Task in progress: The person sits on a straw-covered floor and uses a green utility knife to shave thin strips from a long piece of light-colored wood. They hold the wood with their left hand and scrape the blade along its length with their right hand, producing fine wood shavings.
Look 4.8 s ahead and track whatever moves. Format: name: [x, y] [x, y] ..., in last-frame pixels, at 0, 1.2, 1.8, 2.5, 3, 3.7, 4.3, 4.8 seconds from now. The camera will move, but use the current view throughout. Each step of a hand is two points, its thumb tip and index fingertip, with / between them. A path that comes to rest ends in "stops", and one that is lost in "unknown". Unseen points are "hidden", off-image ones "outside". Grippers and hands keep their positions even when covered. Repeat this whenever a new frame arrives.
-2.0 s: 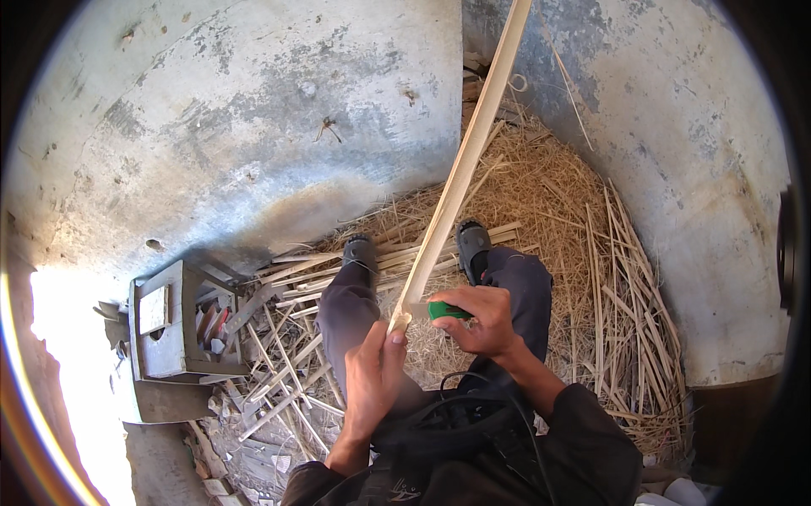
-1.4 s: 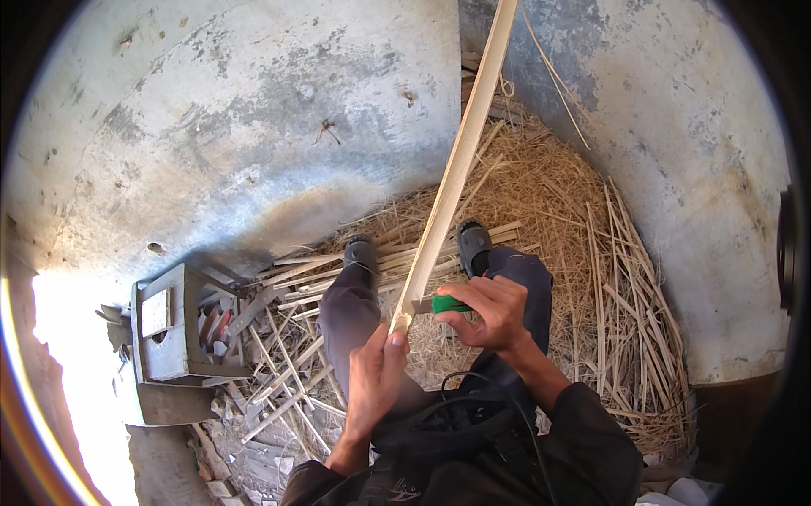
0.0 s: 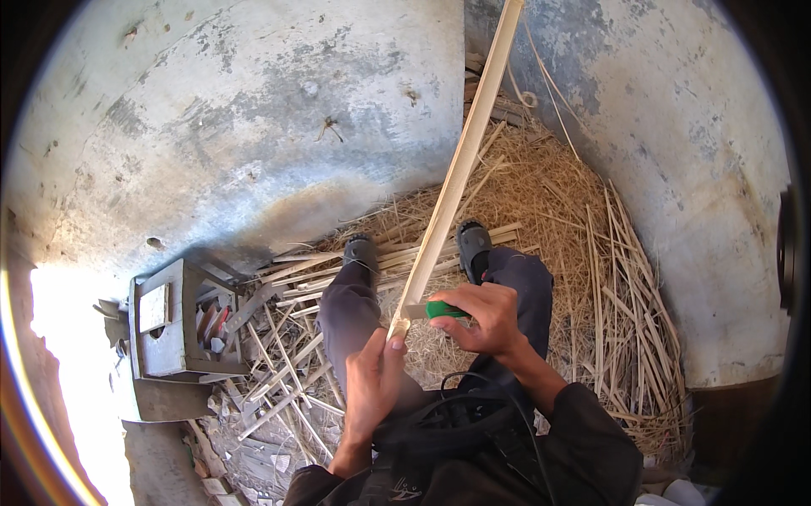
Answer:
long light-colored bamboo strip: [460, 173] [455, 182] [445, 172] [464, 172] [460, 177] [463, 183] [485, 212] [479, 190]
green utility knife: [438, 310] [504, 260] [438, 315] [441, 307] [444, 306] [466, 282] [524, 228] [489, 266]
left hand: [397, 336]/[397, 354] [394, 345]/[402, 373] [387, 334]/[399, 364] [391, 335]/[397, 356] [397, 338]/[395, 360] [398, 348]/[397, 367] [399, 364]/[399, 384] [395, 354]/[403, 381]
right hand: [426, 323]/[436, 298] [493, 261]/[495, 252] [425, 329]/[431, 305] [428, 320]/[438, 298] [432, 318]/[443, 294] [449, 287]/[462, 271] [502, 230]/[508, 223] [472, 271]/[457, 258]

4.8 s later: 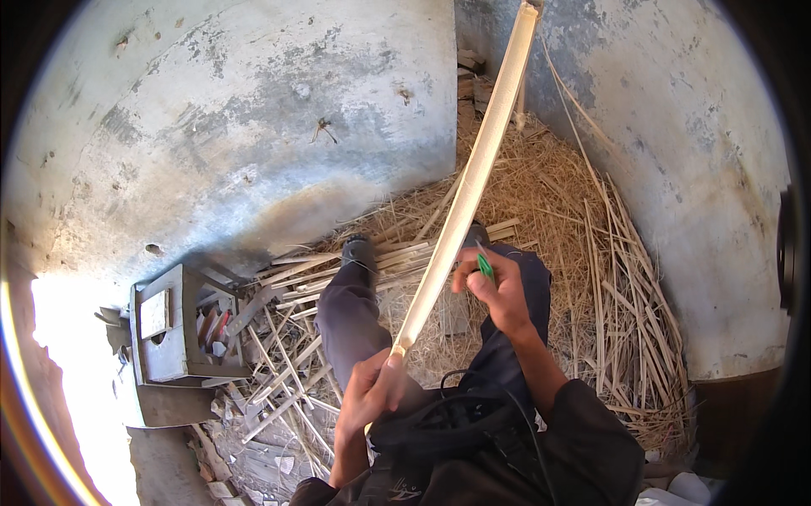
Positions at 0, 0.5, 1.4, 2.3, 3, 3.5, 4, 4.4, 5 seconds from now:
long light-colored bamboo strip: [473, 187] [446, 206] [437, 179] [447, 191] [430, 185] [450, 184] [449, 190] [445, 192] [468, 219]
green utility knife: [484, 264] [476, 273] [433, 312] [448, 296] [466, 293] [436, 310] [439, 313] [436, 314] [524, 227]
left hand: [393, 354]/[402, 381] [407, 329]/[415, 336] [392, 318]/[405, 334] [396, 332]/[402, 347] [385, 328]/[394, 344] [397, 324]/[400, 335] [397, 328]/[406, 350] [393, 332]/[402, 355] [400, 349]/[404, 374]
right hand: [467, 270]/[452, 257] [433, 286]/[432, 268] [420, 325]/[435, 301] [448, 286]/[461, 272] [452, 299]/[459, 284] [422, 324]/[439, 299] [424, 326]/[442, 301] [423, 328]/[441, 301] [505, 227]/[514, 219]

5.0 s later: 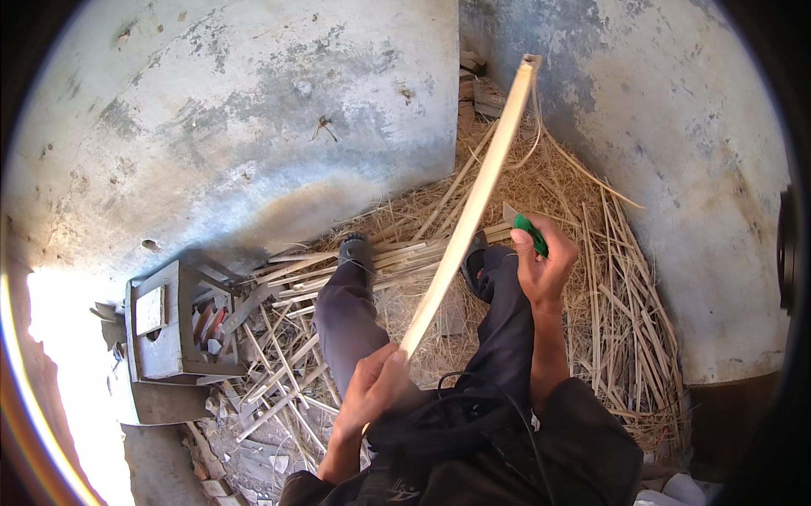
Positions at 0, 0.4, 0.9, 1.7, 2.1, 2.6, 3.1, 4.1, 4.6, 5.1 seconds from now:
long light-colored bamboo strip: [470, 221] [452, 208] [471, 195] [456, 198] [454, 197] [450, 199] [448, 200] [457, 218] [449, 221] [459, 210]
green utility knife: [526, 230] [480, 276] [444, 310] [443, 304] [443, 303] [438, 304] [436, 304] [493, 251] [485, 252] [487, 260]
left hand: [399, 349]/[403, 375] [397, 341]/[404, 359] [404, 334]/[402, 339] [404, 334]/[398, 341] [402, 335]/[397, 342] [399, 337]/[394, 342] [396, 338]/[391, 344] [398, 355]/[393, 363] [404, 362]/[400, 365] [410, 333]/[406, 348]
right hand: [507, 230]/[516, 222] [462, 283]/[473, 268] [429, 324]/[443, 301] [428, 316]/[445, 295] [429, 315]/[446, 294] [425, 315]/[442, 295] [423, 315]/[441, 295] [476, 252]/[490, 241] [470, 257]/[483, 243] [471, 264]/[474, 255]

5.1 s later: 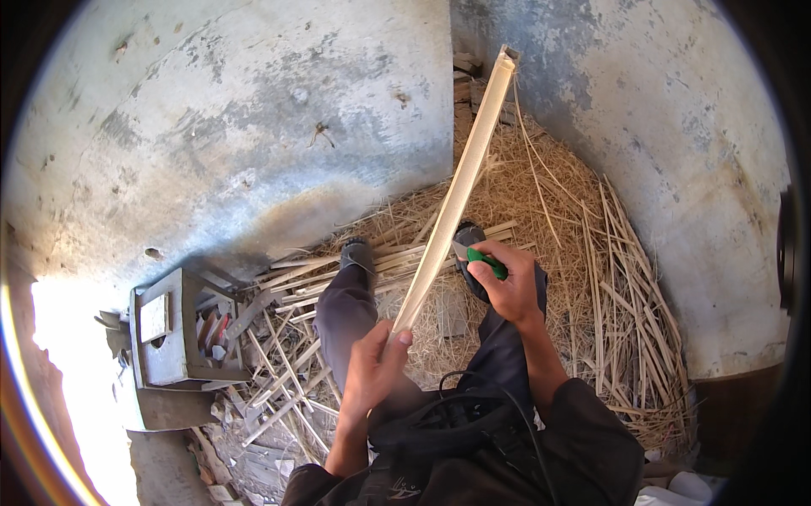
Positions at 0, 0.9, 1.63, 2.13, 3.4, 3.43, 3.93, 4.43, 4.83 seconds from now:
long light-colored bamboo strip: [452, 211] [458, 218] [469, 249] [432, 214] [476, 213] [473, 207] [456, 178] stops
green utility knife: [482, 259] [473, 267] [545, 214] [478, 262] [509, 237] [502, 239] [439, 315] stops
left hand: [407, 334]/[404, 349] [405, 342]/[394, 357] [401, 375]/[399, 379] [388, 337]/[391, 362] [390, 344]/[399, 362] [390, 342]/[399, 360] [387, 332]/[404, 357] stops
right hand: [465, 264]/[468, 255] [455, 276]/[467, 257] [528, 202]/[533, 206] [461, 270]/[472, 250] [502, 241]/[490, 219] [496, 251]/[486, 230] [427, 331]/[428, 299] stops

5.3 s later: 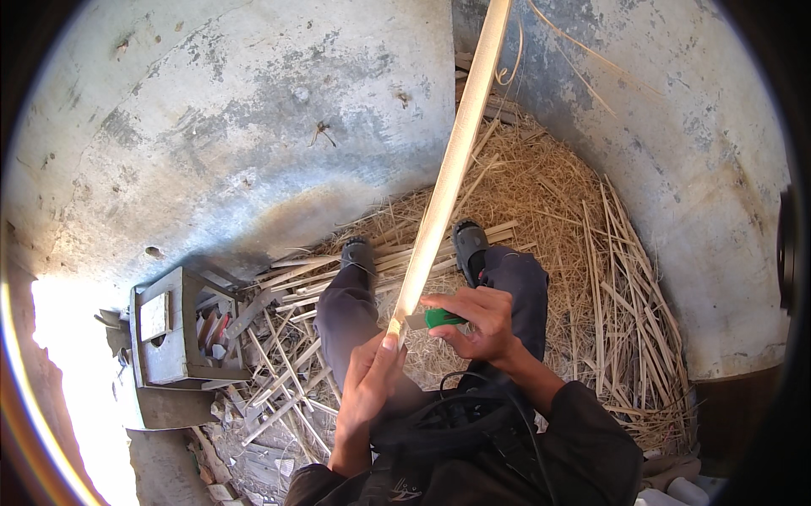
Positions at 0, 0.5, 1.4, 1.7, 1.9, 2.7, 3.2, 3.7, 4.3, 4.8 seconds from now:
long light-colored bamboo strip: [452, 175] [447, 174] [473, 189] [453, 185] [458, 180] [462, 178] [485, 210] [420, 178] [436, 178] [519, 245]
green utility knife: [436, 318] [436, 312] [479, 249] [497, 259] [463, 299] [443, 310] [538, 222] [434, 312] [429, 316] [543, 234]
left hand: [387, 333]/[400, 364] [384, 332]/[396, 364] [393, 352]/[400, 385] [387, 343]/[399, 368] [392, 339]/[402, 363] [397, 343]/[399, 359] [391, 362]/[395, 379] [369, 334]/[389, 363] [376, 334]/[393, 369] [404, 369]/[408, 400]
right hand: [424, 332]/[426, 297] [426, 326]/[431, 293] [477, 255]/[482, 237] [485, 262]/[489, 249] [448, 308]/[453, 287] [432, 321]/[439, 295] [514, 226]/[515, 217] [421, 326]/[422, 299] [420, 328]/[424, 300] [519, 220]/[520, 216]

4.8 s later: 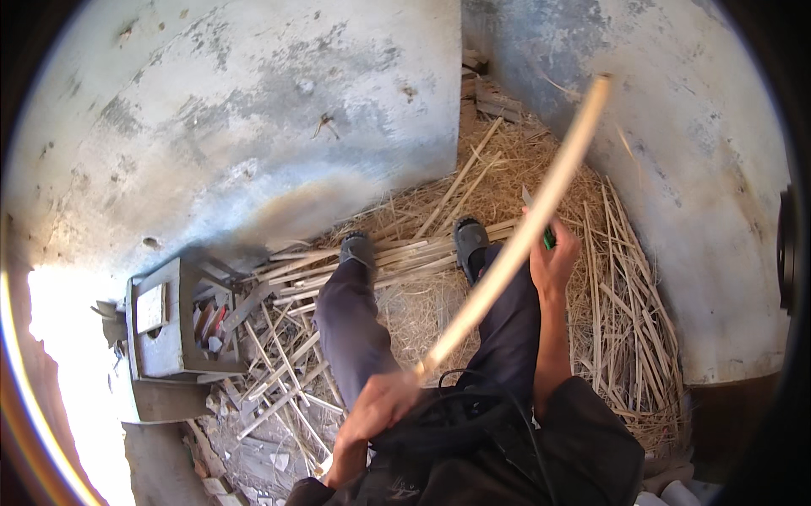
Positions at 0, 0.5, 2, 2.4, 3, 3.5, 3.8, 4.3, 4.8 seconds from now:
long light-colored bamboo strip: [522, 243] [457, 176] [469, 199] [459, 177] [462, 181] [465, 218] [414, 186] [457, 193] [441, 189]
green utility knife: [546, 233] [439, 326] [495, 258] [449, 306] [447, 297] [522, 223] [489, 276] [459, 285] [440, 301]
left hand: [404, 367]/[407, 398] [382, 335]/[396, 368] [394, 352]/[401, 378] [394, 342]/[400, 365] [394, 347]/[400, 362] [389, 371]/[395, 391] [373, 349]/[388, 372] [403, 328]/[404, 331] [416, 325]/[393, 312]
right hand: [523, 218]/[523, 214] [430, 334]/[436, 311] [482, 263]/[487, 252] [436, 315]/[444, 293] [433, 309]/[444, 281] [516, 220]/[517, 217] [460, 281]/[458, 267] [421, 293]/[418, 282] [431, 312]/[432, 288]

